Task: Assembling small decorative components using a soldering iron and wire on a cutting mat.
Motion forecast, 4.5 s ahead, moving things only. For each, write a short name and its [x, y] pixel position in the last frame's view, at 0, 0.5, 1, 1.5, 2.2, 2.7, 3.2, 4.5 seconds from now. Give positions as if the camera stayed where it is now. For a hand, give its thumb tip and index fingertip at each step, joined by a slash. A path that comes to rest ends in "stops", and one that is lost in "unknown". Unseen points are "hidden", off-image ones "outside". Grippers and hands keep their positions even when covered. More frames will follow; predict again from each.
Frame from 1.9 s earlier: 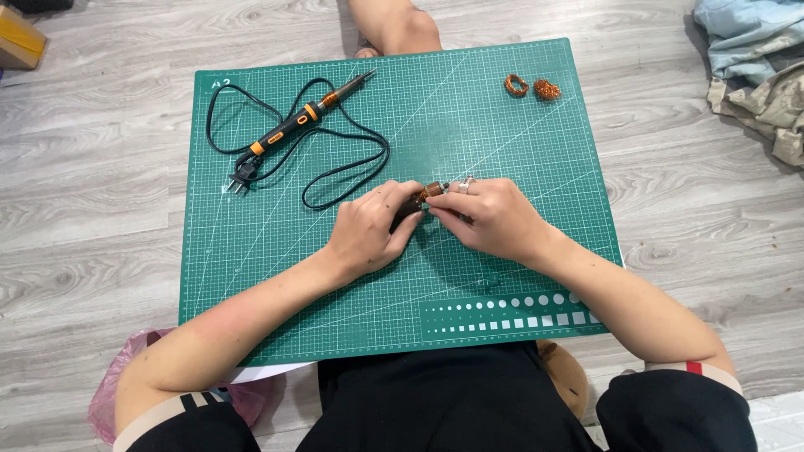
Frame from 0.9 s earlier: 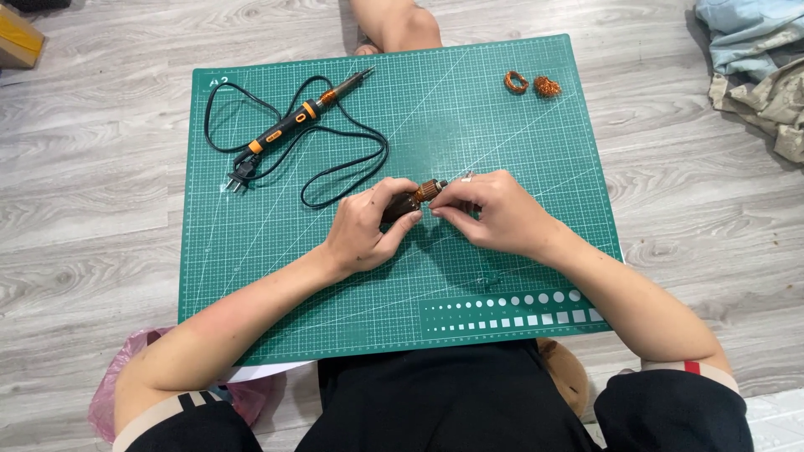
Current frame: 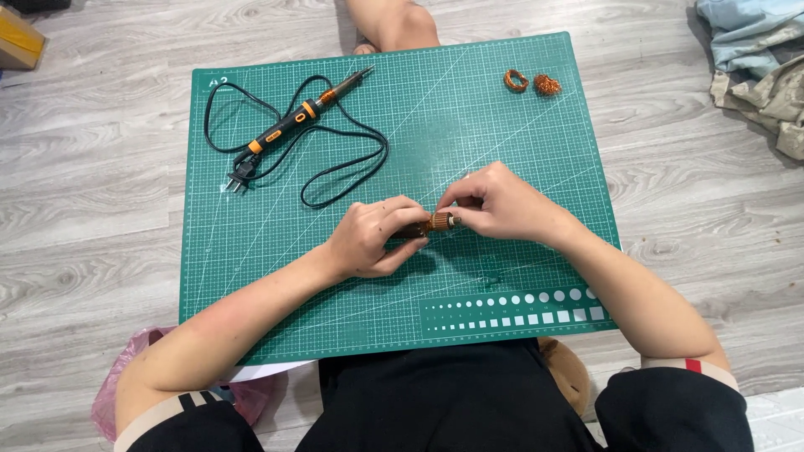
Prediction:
brown motor armature with copper windings: [425, 225] [438, 215] [419, 199] [414, 201] [440, 224] [411, 197] [392, 178] [378, 173]
copper wire coil: [469, 201] [468, 206] [467, 211] [471, 196] [461, 199] [460, 207] [451, 211] [460, 183]
left hand: [426, 235]/[432, 215] [428, 225]/[433, 214] [419, 210]/[426, 190] [418, 212]/[421, 188] [432, 234]/[437, 218] [417, 209]/[422, 178] [401, 186]/[402, 164] [389, 166]/[395, 164]
right hand: [446, 213]/[442, 217] [444, 200]/[448, 200] [440, 203]/[440, 208] [444, 202]/[436, 204] [447, 199]/[449, 199] [438, 198]/[438, 199] [437, 209]/[429, 205] [444, 194]/[442, 182]

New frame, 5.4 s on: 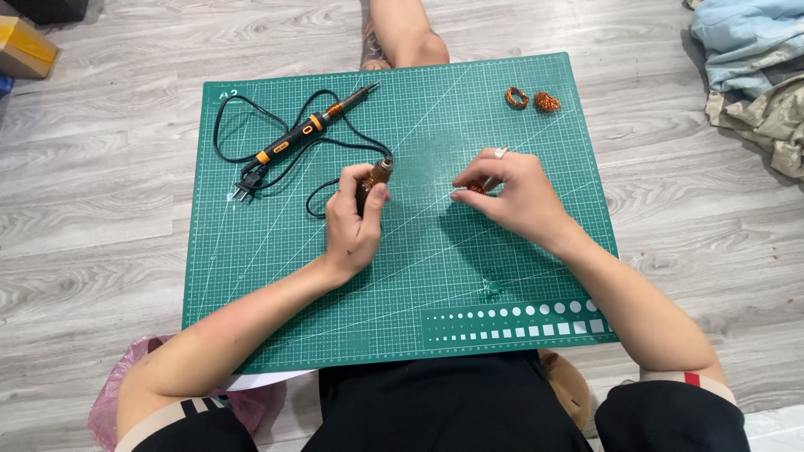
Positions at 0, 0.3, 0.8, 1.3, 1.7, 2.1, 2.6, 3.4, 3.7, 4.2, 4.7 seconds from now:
brown motor armature with copper windings: [373, 183] [367, 175] [369, 176] [382, 187] [384, 189] [383, 188] [415, 231] [410, 210] [414, 213] [422, 240] [418, 236]
copper wire coil: [477, 187] [480, 180] [485, 168] stops
left hand: [380, 183]/[385, 177] [370, 176]/[377, 171] [371, 177]/[378, 176] [389, 186]/[393, 181] [391, 188]/[394, 185] [386, 188]/[392, 183] [423, 239]/[431, 228] [416, 215]/[417, 200] [416, 222]/[421, 205] [430, 251]/[433, 217] [431, 244]/[434, 226]
right hand: [460, 195]/[457, 187] [470, 183]/[472, 164] [506, 185]/[463, 161] [455, 222]/[421, 187] [432, 214]/[416, 201] [449, 203]/[421, 202] [453, 201]/[433, 196] [441, 211]/[432, 213] [448, 215]/[444, 218] [440, 216]/[447, 217] [437, 223]/[446, 224]

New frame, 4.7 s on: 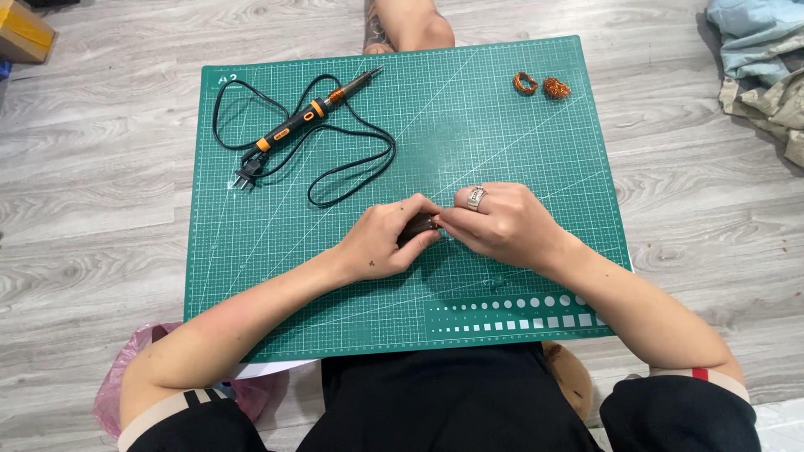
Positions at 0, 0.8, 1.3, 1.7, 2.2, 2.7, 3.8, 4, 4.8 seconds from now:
brown motor armature with copper windings: [421, 226] [415, 203] [429, 233] [427, 229] [425, 220] [422, 204] [440, 226] [440, 215] [425, 178]
left hand: [434, 234]/[437, 216] [426, 209]/[431, 193] [437, 243]/[440, 225] [434, 240]/[433, 208] [443, 229]/[444, 204] [438, 207]/[436, 186] [448, 236]/[451, 217] [449, 227]/[444, 189] [428, 181]/[425, 166]
right hand: [441, 213]/[449, 214] [461, 208]/[450, 213] [450, 211]/[452, 209] [437, 197]/[450, 198] [484, 190]/[476, 188] [473, 191]/[480, 191] [460, 194]/[468, 193] [461, 181]/[473, 181] [472, 191]/[465, 193]

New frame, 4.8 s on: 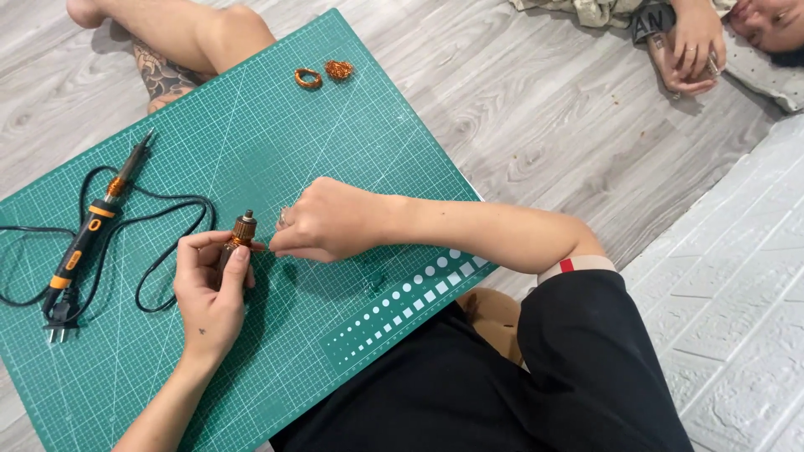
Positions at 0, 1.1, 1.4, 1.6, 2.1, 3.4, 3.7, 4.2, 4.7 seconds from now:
brown motor armature with copper windings: [236, 246] [252, 282] [243, 253] [239, 249] [284, 284] [212, 259] [198, 264] [196, 263] [182, 257]
copper wire coil: hidden hidden hidden [301, 235] [296, 229] [252, 264] [233, 267] [225, 256] [245, 264]
left hand: [240, 247]/[231, 233] [283, 268]/[274, 251] [253, 252]/[240, 238] [241, 256]/[232, 241] [304, 293]/[297, 272] [223, 258]/[214, 249] [214, 254]/[206, 251] [209, 256]/[203, 251] [191, 253]/[188, 249]
right hand: [276, 242]/[276, 245] [265, 265]/[279, 251] [271, 259]/[287, 252] [278, 244]/[286, 249] [287, 248]/[288, 245] [270, 265]/[254, 260] [260, 262]/[243, 252] [263, 247]/[246, 242] [281, 254]/[270, 237]

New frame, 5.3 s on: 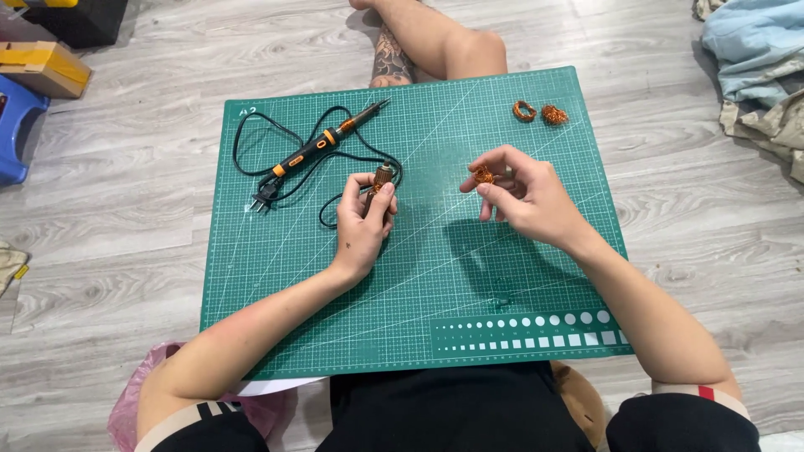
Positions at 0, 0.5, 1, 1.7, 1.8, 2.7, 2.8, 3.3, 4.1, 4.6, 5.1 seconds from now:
brown motor armature with copper windings: [378, 187] [378, 186] [377, 187] [385, 193] [389, 196] [429, 241] [429, 242] [421, 229] [421, 223] stops
copper wire coil: [484, 177] [485, 197] [511, 181] [495, 183] [495, 183] [495, 183] [495, 183] hidden hidden hidden hidden
left hand: [388, 184]/[385, 183] [387, 185]/[384, 183] [385, 185]/[383, 184] [397, 194]/[390, 188] [404, 200]/[395, 194] [431, 255]/[433, 215] [430, 254]/[435, 214] [431, 238]/[436, 220] [426, 230]/[430, 213] [427, 229]/[428, 213] [419, 224]/[424, 209]
right hand: [482, 187]/[469, 170] [487, 203]/[481, 190] [520, 192]/[512, 173] [505, 192]/[482, 170] [486, 193]/[458, 167] [445, 214]/[447, 215] [445, 212]/[448, 214] [439, 222]/[446, 226] [446, 226]/[444, 230] [447, 225]/[447, 229] [449, 224]/[441, 225]

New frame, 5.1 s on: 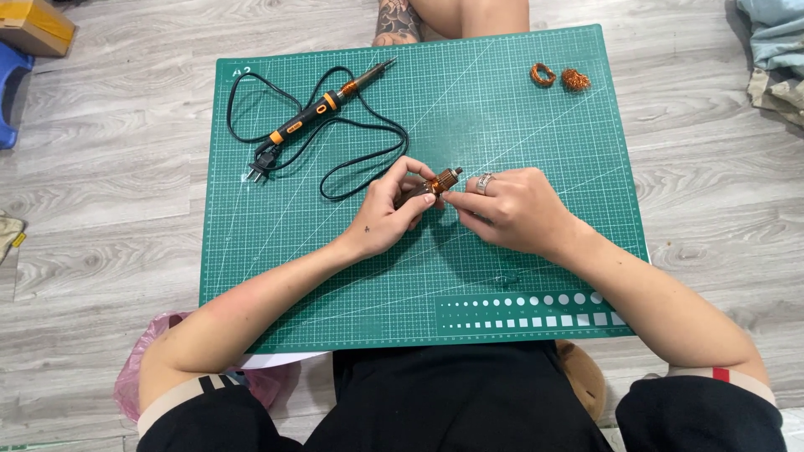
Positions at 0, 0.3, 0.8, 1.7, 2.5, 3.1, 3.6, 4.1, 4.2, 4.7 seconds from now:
brown motor armature with copper windings: [428, 188] [428, 189] [435, 219] [427, 206] [426, 189] [429, 190] [440, 224] [436, 224] [436, 224] [431, 219]
left hand: [428, 196]/[433, 179] [427, 196]/[432, 179] [440, 227]/[449, 206] [438, 214]/[442, 194] [432, 197]/[434, 179] [431, 198]/[436, 180] [442, 235]/[445, 197] [444, 234]/[450, 209] [443, 235]/[450, 209] [442, 220]/[450, 199]

